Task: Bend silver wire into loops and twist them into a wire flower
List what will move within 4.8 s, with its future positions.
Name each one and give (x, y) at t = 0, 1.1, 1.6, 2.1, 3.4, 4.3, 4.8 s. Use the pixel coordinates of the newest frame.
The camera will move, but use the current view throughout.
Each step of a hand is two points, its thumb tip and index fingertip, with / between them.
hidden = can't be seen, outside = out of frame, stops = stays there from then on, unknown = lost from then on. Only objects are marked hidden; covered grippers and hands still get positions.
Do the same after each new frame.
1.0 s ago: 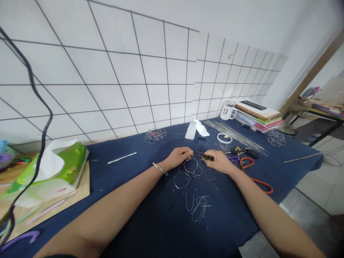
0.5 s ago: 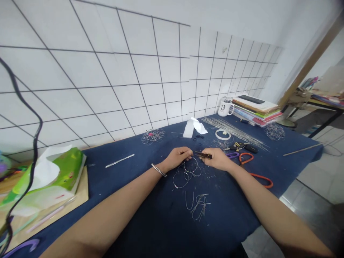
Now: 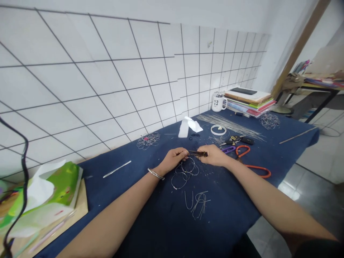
yellow-handled pliers: (202, 153) (202, 155) (199, 157) (202, 155) (202, 157) (204, 158) (205, 162)
right hand: (202, 158)/(200, 158) (203, 159)/(200, 160) (201, 161)/(196, 161) (201, 160)/(197, 160) (203, 163)/(203, 159) (205, 164)/(206, 161) (210, 165)/(207, 163)

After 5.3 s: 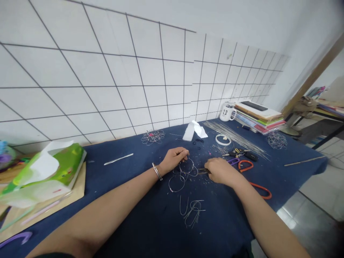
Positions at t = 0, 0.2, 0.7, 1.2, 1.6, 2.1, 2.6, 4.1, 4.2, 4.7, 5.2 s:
yellow-handled pliers: (205, 171) (205, 170) (210, 161) (205, 160) (204, 165) (200, 169) (205, 157) (205, 164) (205, 163) (206, 162) (209, 154)
looped silver wire flower: (183, 173) (183, 173) (183, 173) (184, 174) (183, 174) (181, 172) (181, 173) (187, 181) (187, 181) (187, 181) (187, 177)
left hand: (187, 152)/(189, 156) (187, 152)/(189, 155) (187, 151)/(189, 155) (189, 153)/(190, 157) (188, 152)/(189, 156) (184, 149)/(185, 153) (186, 151)/(187, 155) (196, 162)/(197, 167) (197, 163)/(197, 167) (196, 165)/(198, 166) (193, 160)/(194, 161)
right hand: (212, 172)/(210, 172) (213, 172)/(209, 172) (212, 165)/(210, 165) (206, 165)/(203, 165) (202, 170)/(201, 169) (200, 174)/(201, 172) (201, 164)/(203, 165) (205, 166)/(204, 168) (205, 166)/(204, 167) (203, 166)/(203, 165) (204, 158)/(202, 148)

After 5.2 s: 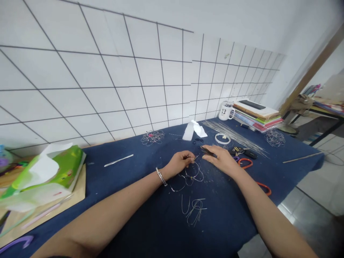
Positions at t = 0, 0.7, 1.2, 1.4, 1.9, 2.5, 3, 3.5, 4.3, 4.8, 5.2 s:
yellow-handled pliers: (209, 153) (202, 161) (201, 159) (201, 159) (201, 159) (201, 159) (199, 161) stops
left hand: (194, 159)/(195, 160) (189, 154)/(192, 154) (192, 157)/(194, 158) (192, 157)/(195, 159) (194, 159)/(196, 161) (194, 160)/(195, 160) (193, 160)/(196, 161) stops
right hand: (205, 157)/(202, 147) (203, 164)/(201, 159) (203, 162)/(202, 158) (204, 162)/(201, 157) (202, 162)/(201, 157) (202, 163)/(198, 158) (203, 164)/(202, 162) (203, 161)/(201, 160) (203, 161)/(200, 159) (202, 164)/(200, 161) (201, 165)/(199, 160)

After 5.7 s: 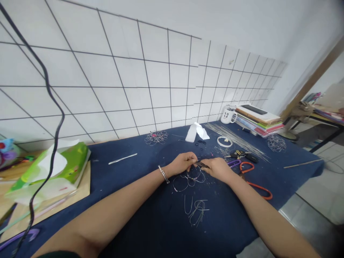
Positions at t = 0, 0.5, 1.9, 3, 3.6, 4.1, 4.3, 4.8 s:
yellow-handled pliers: (203, 165) (204, 164) (206, 162) (208, 161) (214, 155) (212, 158) (209, 161) (208, 163)
right hand: (203, 168)/(202, 166) (203, 168)/(202, 167) (201, 165)/(207, 167) (202, 163)/(208, 166) (208, 155)/(205, 154) (205, 160)/(207, 161) (207, 161)/(211, 161) (211, 164)/(213, 162)

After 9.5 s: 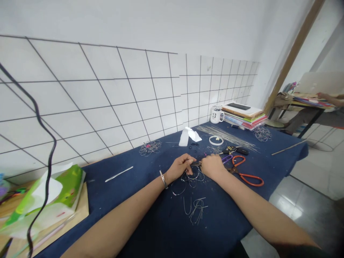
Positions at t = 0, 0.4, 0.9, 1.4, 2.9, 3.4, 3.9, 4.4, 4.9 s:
looped silver wire flower: (189, 179) (189, 179) (189, 177) (189, 177) (191, 176) stops
left hand: (192, 160)/(195, 161) (192, 160)/(195, 161) (192, 161)/(193, 161) (191, 164)/(193, 165) (191, 165)/(191, 166) (189, 165)/(190, 166) (189, 162)/(189, 165) stops

